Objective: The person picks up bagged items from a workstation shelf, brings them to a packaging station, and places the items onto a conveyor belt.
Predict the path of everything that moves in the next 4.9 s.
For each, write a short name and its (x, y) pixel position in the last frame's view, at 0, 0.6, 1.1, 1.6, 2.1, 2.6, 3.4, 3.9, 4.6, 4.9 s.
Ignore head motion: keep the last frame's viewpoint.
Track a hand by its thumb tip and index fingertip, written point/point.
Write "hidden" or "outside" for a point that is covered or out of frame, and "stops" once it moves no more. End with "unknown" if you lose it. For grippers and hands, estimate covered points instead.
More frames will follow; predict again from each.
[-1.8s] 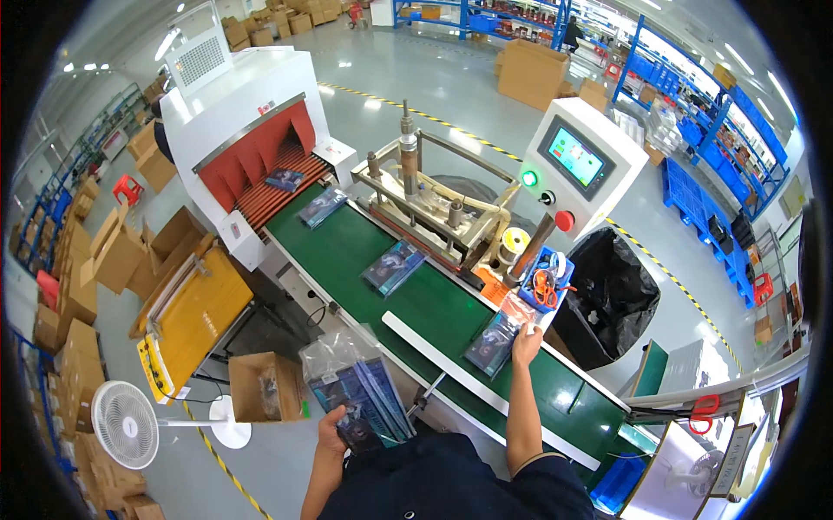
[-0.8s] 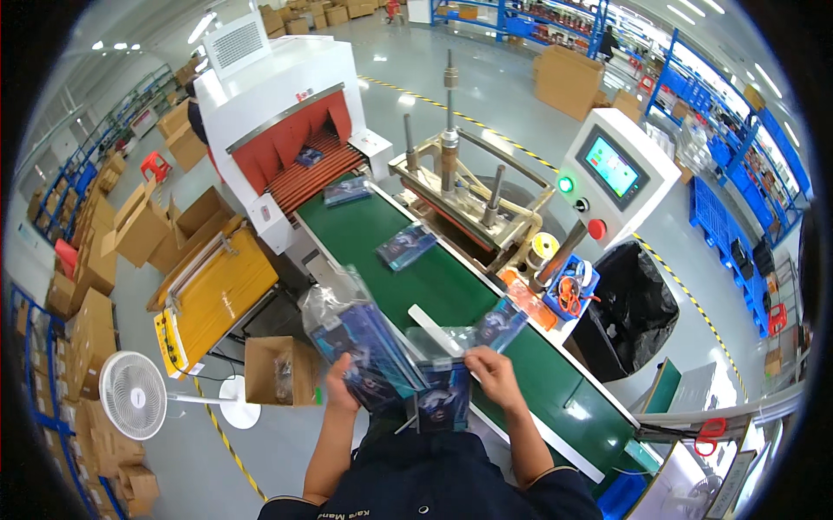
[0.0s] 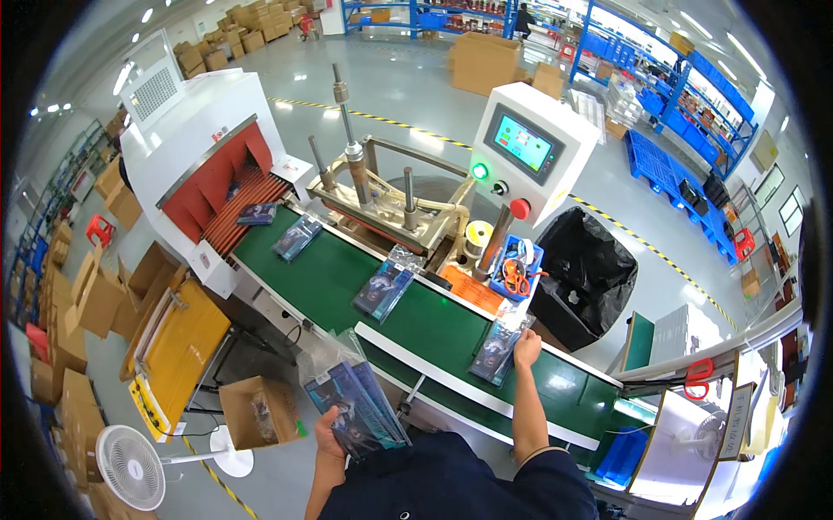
first stack of bagged blue packages: (351, 403) (362, 410) (371, 412) (331, 374) (365, 404) (375, 416) hidden hidden hidden hidden
bagged blue package: (497, 348) (476, 337) (362, 272) stops
bagged blue package: hidden hidden (389, 408) (460, 395) (579, 392) (532, 365) (471, 337) (471, 337) (466, 332) (466, 332)
bagged blue package: hidden hidden hidden hidden hidden hidden (401, 419) (470, 397) (570, 386) (571, 383)
left hand: (331, 408)/(346, 397) (349, 412)/(361, 403) (367, 416)/(372, 401) (320, 377)/(328, 367) (350, 403)/(356, 391) (365, 413)/(370, 402) (389, 408)/(395, 401) (405, 361)/(410, 351) (477, 352)/(487, 338) (475, 353)/(484, 339)
right hand: (525, 329)/(526, 332) (501, 320)/(503, 321) (398, 374)/(393, 375) (482, 364)/(479, 368) (598, 367)/(596, 374) (555, 344)/(556, 349) (419, 388)/(412, 386) (495, 371)/(492, 379) (590, 366)/(588, 371) (589, 372)/(589, 375)

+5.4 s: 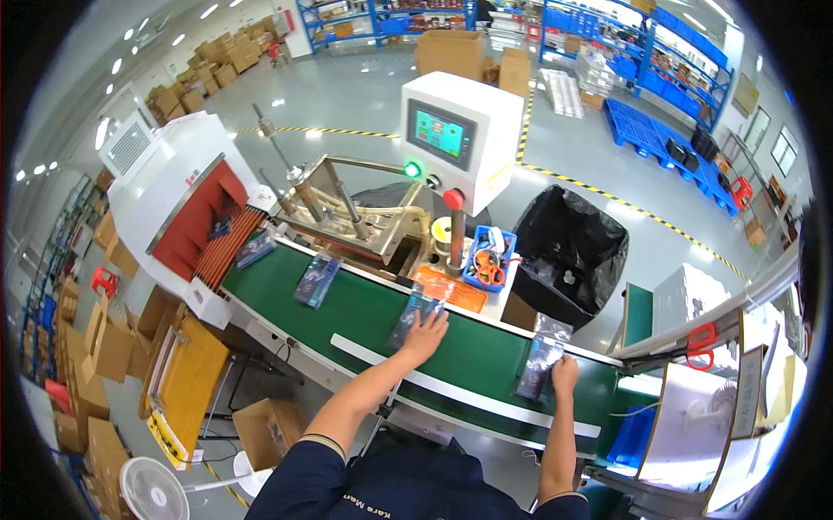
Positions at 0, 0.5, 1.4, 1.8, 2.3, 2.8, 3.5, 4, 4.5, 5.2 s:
bagged blue package: (416, 320) (267, 259) stops
bagged blue package: (540, 364) (501, 338) (392, 269) stops
bagged blue package: hidden hidden hidden hidden hidden hidden hidden outside (464, 353) (451, 339)
left hand: (438, 338)/(446, 324) (378, 393)/(388, 377) outside/(564, 515) (642, 491)/(632, 479) (623, 519)/(615, 509) outside outside unknown
right hand: (562, 361)/(562, 358) (522, 352)/(525, 344) outside outside outside outside outside/(498, 499) (422, 502)/(421, 492) (497, 327)/(493, 327) (476, 326)/(481, 328)

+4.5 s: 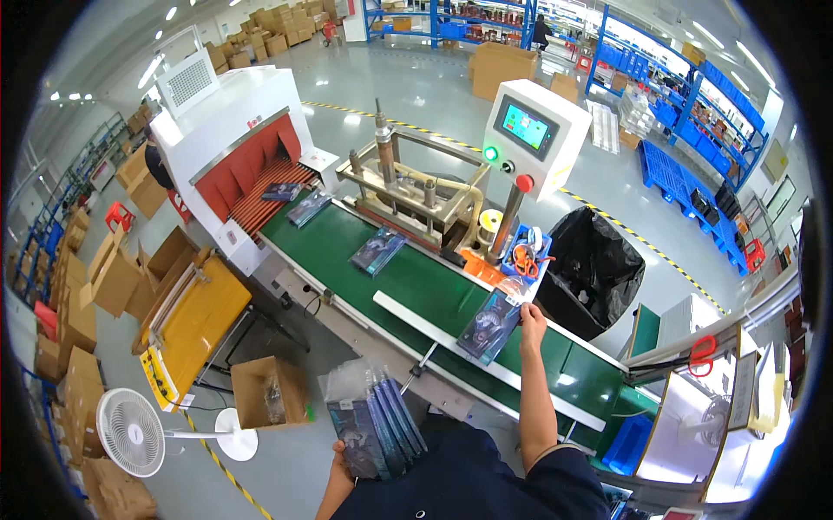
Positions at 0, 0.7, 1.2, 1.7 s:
bagged blue package: (492, 325) (477, 315) (475, 308) (457, 291)
right hand: (523, 307)/(519, 307) (501, 308)/(504, 312) (478, 309)/(484, 310) (423, 331)/(423, 332)

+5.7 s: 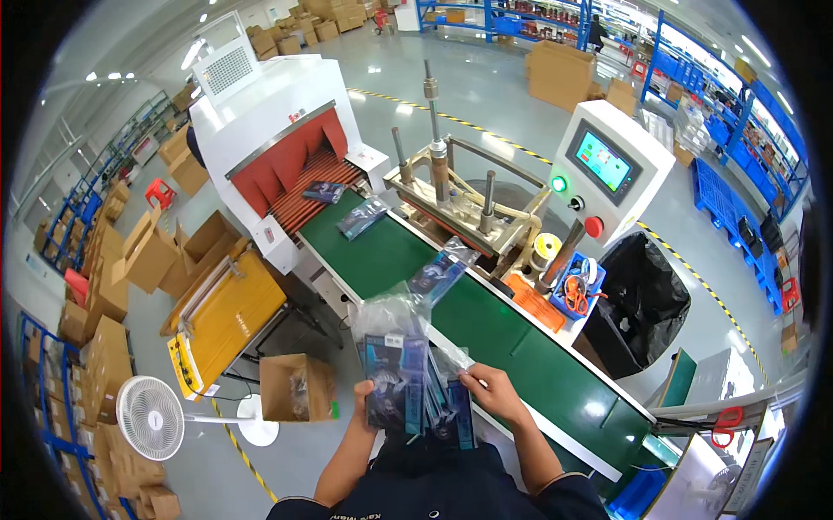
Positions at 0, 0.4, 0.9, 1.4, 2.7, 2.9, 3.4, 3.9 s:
second stack of bagged blue packages: (397, 380) (376, 377) (405, 421) (415, 424) (385, 359) (387, 378) (395, 406) (403, 398)
bagged blue package: (452, 409) (525, 361) (523, 349) (523, 349) (358, 215) stops
bagged blue package: hidden hidden hidden hidden (522, 387) (558, 372) (524, 348) (522, 349)
left hand: (370, 384)/(397, 371) (343, 381)/(365, 366) (370, 418)/(394, 408) (372, 434)/(394, 421) (359, 368)/(377, 346) (358, 383)/(378, 367) (366, 404)/(385, 397) (372, 396)/(391, 389)
right hand: (463, 378)/(464, 378) (559, 341)/(555, 347) (554, 332)/(554, 337) (547, 342)/(548, 342) (557, 356)/(551, 359) (590, 349)/(587, 352) (554, 329)/(554, 333) (546, 331)/(549, 336)

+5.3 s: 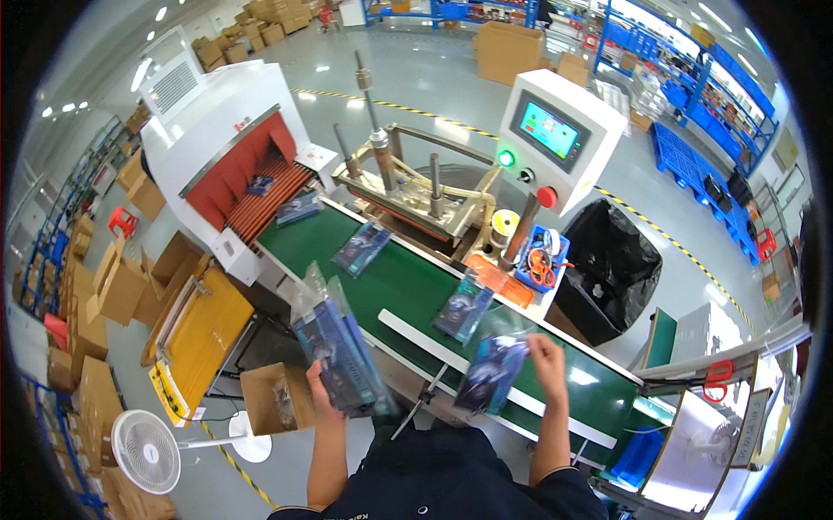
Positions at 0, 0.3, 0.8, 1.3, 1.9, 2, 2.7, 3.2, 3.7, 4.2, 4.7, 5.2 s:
second stack of bagged blue packages: (338, 354) (352, 377) (360, 379) (360, 382) (367, 380) (360, 367) (379, 373) (423, 394) (425, 395) (420, 399) hidden hidden
bagged blue package: (492, 370) (561, 360) (512, 339) (498, 327) (408, 265) stops
bagged blue package: hidden hidden hidden hidden (416, 390) (413, 393) (553, 369) (564, 367) (522, 346) (490, 327) (399, 277) (399, 277)
bagged blue package: hidden hidden hidden hidden hidden hidden hidden hidden hidden hidden (433, 401) (502, 406)
left hand: (318, 362)/(335, 349) (328, 376)/(346, 366) (336, 386)/(351, 374) (335, 387)/(353, 375) (357, 387)/(368, 375) (349, 378)/(364, 369) (369, 382)/(383, 374) (416, 404)/(427, 396) (417, 406)/(423, 396) (416, 409)/(421, 402) (427, 412)/(430, 401) (443, 364)/(453, 360)
right hand: (530, 343)/(524, 346) (589, 339)/(586, 341) (543, 322)/(544, 324) (519, 319)/(521, 315) (411, 357)/(407, 354) (414, 360)/(410, 357) (589, 345)/(581, 349) (590, 349)/(588, 351) (549, 335)/(549, 336) (516, 324)/(515, 320) (455, 375)/(446, 368) (520, 387)/(515, 386)

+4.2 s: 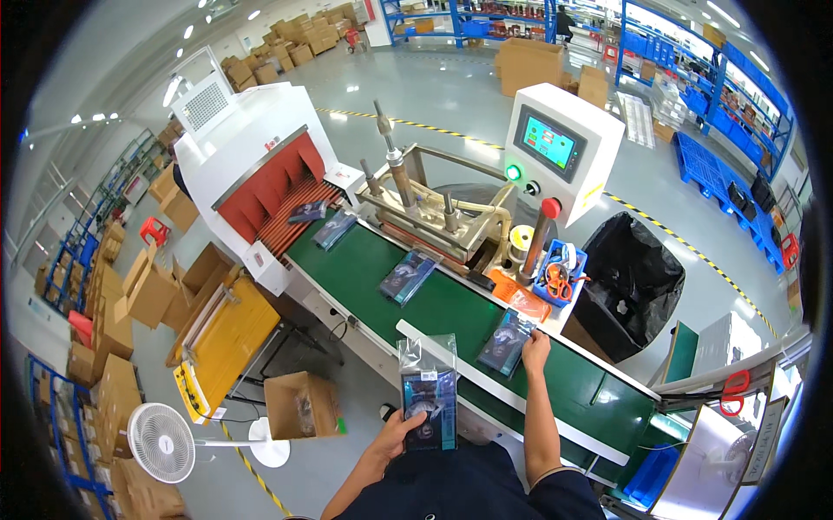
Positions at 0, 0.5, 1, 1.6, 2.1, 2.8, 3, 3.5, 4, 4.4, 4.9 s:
bagged blue package: (506, 341) (416, 290) (416, 290) (416, 290) (416, 290) (416, 290) (416, 290) (416, 290) (416, 290) hidden hidden
bagged blue package: hidden (439, 406) (505, 414) (611, 397) (578, 375) (522, 353) (522, 353) (522, 353) (522, 353) hidden hidden
left hand: (424, 415)/(430, 409) (434, 419)/(439, 409) (450, 371)/(461, 368) (477, 430)/(482, 426) (465, 425)/(471, 420) (431, 462)/(438, 456) (442, 495)/(450, 491) outside outside/(628, 503) outside/(620, 515) outside
right hand: (531, 338)/(531, 334) (463, 382)/(455, 376) (527, 396)/(523, 396) (630, 376)/(628, 379) (601, 361)/(601, 360) (521, 404)/(525, 395) (484, 482)/(489, 472) outside outside outside outside

